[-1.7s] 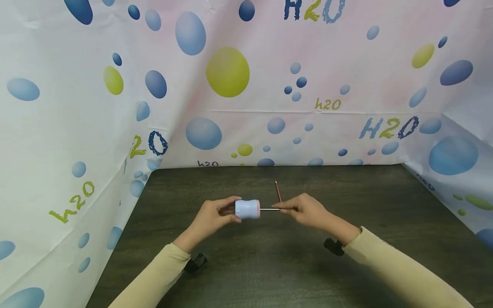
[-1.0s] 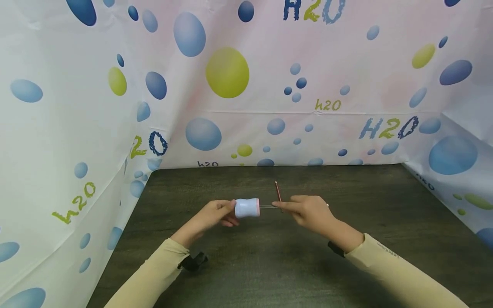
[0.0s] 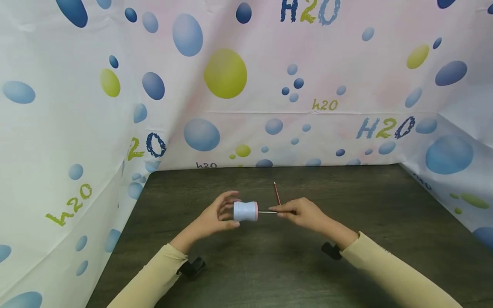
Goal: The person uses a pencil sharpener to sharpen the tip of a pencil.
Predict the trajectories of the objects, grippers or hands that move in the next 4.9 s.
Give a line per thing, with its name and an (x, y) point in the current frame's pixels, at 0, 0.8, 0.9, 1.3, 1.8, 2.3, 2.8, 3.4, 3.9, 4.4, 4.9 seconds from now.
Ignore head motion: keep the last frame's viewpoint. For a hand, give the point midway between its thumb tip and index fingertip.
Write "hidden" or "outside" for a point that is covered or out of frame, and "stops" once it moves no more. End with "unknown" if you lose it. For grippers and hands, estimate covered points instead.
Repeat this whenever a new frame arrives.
light blue pencil sharpener with pink rim: (246, 211) (249, 215) (251, 218) (248, 212) (247, 212) (246, 208) (248, 214) (251, 216) (253, 220) (254, 214) (254, 219)
silver and black pencil with white end: (270, 212) (274, 216) (275, 218) (271, 211) (271, 211) (270, 209) (272, 212) (276, 216) stops
left hand: (240, 208) (243, 218) (244, 220) (239, 203) (240, 213) (239, 204) (241, 213) (244, 212) (247, 219) (247, 213) (248, 219)
right hand: (274, 214) (276, 217) (278, 219) (277, 215) (276, 212) (274, 213) (278, 211) (279, 218) (282, 217) (281, 218) (288, 213)

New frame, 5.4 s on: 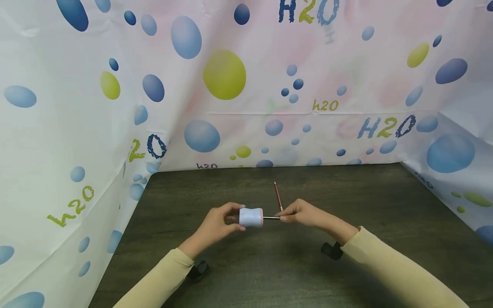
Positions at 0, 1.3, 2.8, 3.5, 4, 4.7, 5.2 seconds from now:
light blue pencil sharpener with pink rim: (251, 217) (250, 214) (247, 205) (247, 216) (251, 214) stops
silver and black pencil with white end: (275, 218) (274, 217) (272, 205) (271, 210) (275, 212) stops
left hand: (244, 219) (242, 214) (238, 203) (241, 216) (245, 217) stops
right hand: (277, 219) (275, 217) (274, 206) (276, 210) (277, 213) (280, 207) (278, 211)

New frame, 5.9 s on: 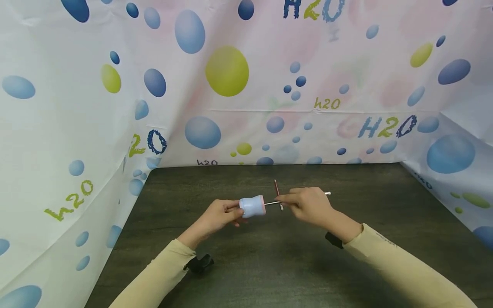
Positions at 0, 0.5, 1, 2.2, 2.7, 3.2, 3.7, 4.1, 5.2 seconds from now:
left hand: (244, 209) (248, 203) (239, 200) (240, 198) (245, 201) (243, 200) (242, 206) (245, 209) (244, 214)

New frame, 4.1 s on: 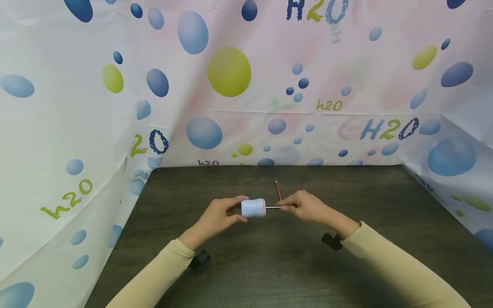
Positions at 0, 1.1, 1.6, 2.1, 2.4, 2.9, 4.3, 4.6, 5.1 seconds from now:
left hand: (247, 210) (245, 215) (242, 203) (244, 209) (245, 209) (243, 199) (243, 204) (245, 212) (246, 217)

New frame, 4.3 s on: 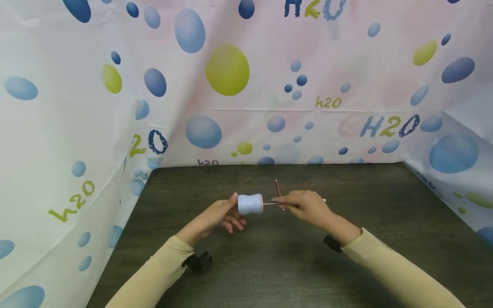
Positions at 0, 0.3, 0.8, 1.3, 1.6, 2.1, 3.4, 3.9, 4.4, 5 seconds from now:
left hand: (242, 203) (244, 210) (245, 216) (244, 207) (244, 211) (245, 212) (245, 202) (243, 210) stops

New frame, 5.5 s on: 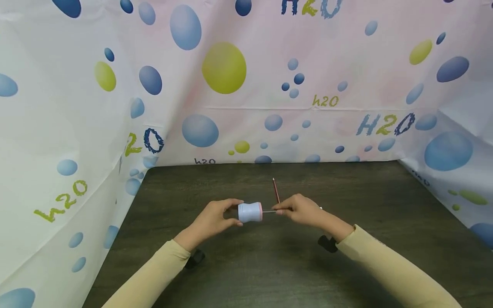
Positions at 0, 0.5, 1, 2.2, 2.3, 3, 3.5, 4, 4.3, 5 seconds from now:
left hand: (241, 215) (238, 203) (242, 213) (243, 214) (244, 215) (242, 212) (243, 216) (243, 208) (244, 213) (241, 204)

